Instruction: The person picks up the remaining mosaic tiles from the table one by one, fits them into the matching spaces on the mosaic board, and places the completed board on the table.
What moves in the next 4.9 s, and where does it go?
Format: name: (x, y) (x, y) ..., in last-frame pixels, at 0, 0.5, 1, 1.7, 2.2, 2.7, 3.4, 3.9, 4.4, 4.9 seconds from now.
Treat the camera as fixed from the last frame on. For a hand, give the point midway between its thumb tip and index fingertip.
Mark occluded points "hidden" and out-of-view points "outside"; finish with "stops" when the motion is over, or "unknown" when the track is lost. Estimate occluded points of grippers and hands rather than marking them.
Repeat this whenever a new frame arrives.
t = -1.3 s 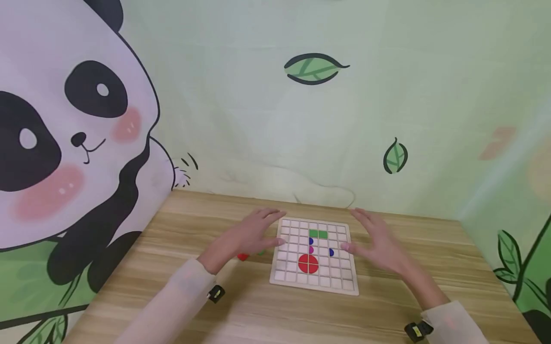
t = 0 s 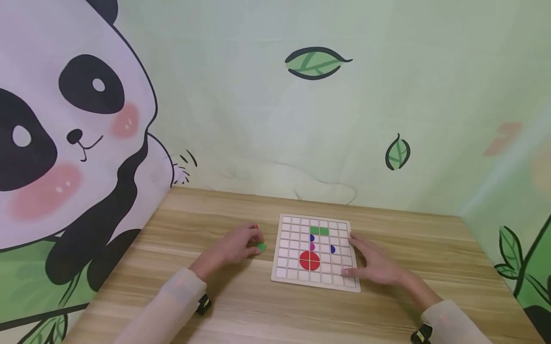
green square tile: (262, 247) (261, 247) (261, 248) (279, 242) (308, 235) (327, 232) (333, 231) stops
left hand: (261, 241) (260, 241) (259, 241) (277, 233) (305, 227) (324, 222) (329, 222) (328, 226) (327, 224) (311, 225)

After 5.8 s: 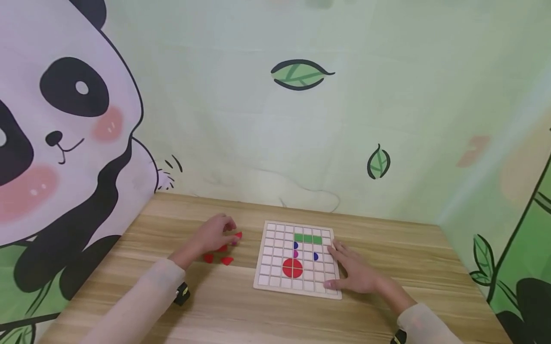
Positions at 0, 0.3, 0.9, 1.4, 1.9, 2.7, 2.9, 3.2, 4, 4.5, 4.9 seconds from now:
magenta semicircle tile: hidden hidden hidden hidden hidden (234, 247) (245, 241) (266, 236) (309, 240) (315, 246) (315, 247)
left hand: (237, 229) (237, 235) (235, 236) (235, 239) (234, 236) (234, 240) (243, 235) (264, 230) (306, 233) (310, 237) (310, 237)

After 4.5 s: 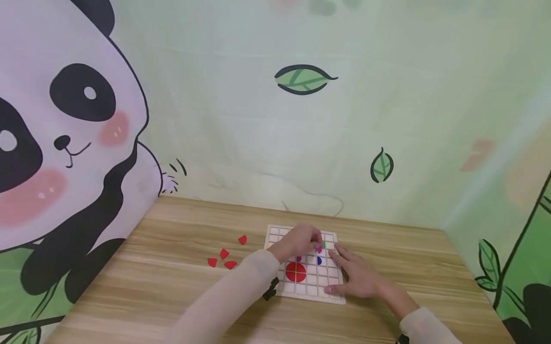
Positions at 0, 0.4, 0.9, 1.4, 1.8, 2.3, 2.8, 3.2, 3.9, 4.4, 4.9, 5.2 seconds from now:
left hand: (313, 240) (313, 241) (314, 242) (314, 244) (315, 245) (312, 243) (283, 235) (253, 233) (228, 247) stops

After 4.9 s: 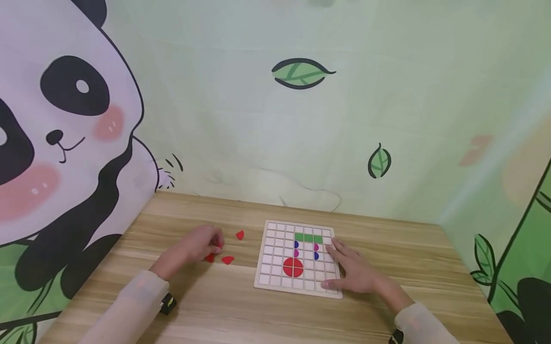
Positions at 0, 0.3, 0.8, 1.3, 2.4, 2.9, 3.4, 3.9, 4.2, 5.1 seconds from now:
red quarter-circle tile: (221, 248) (222, 247) (232, 248) (266, 249) (309, 259) (310, 266) stops
left hand: (223, 243) (223, 245) (233, 241) (268, 240) (308, 248) (307, 253) (307, 251) (266, 227) (245, 225) (240, 229)

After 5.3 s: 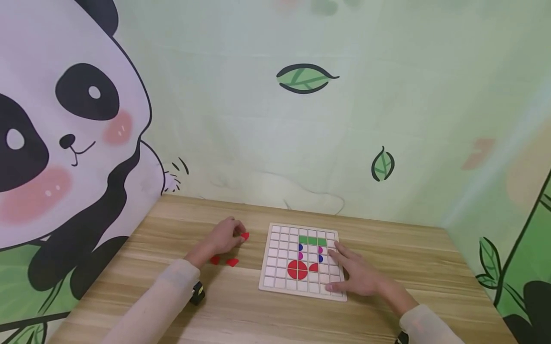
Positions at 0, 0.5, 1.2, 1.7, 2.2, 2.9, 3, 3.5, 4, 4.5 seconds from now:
red quarter-circle tile: (245, 236) (247, 235) (269, 235) (303, 248) (319, 262) (323, 269) stops
left hand: (244, 231) (245, 231) (270, 227) (297, 240) (314, 251) (317, 256) (317, 257) (317, 258) (313, 252) (279, 240)

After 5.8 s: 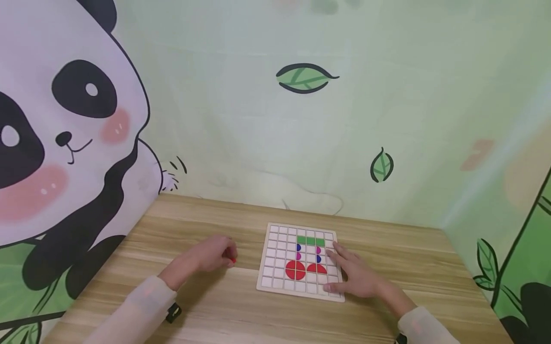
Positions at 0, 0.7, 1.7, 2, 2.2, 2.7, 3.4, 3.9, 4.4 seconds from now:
red quarter-circle tile: (233, 261) (243, 256) (306, 264) (304, 266) (307, 267) (312, 275) stops
left hand: (234, 255) (246, 248) (300, 254) (303, 257) (304, 259) (306, 264) stops

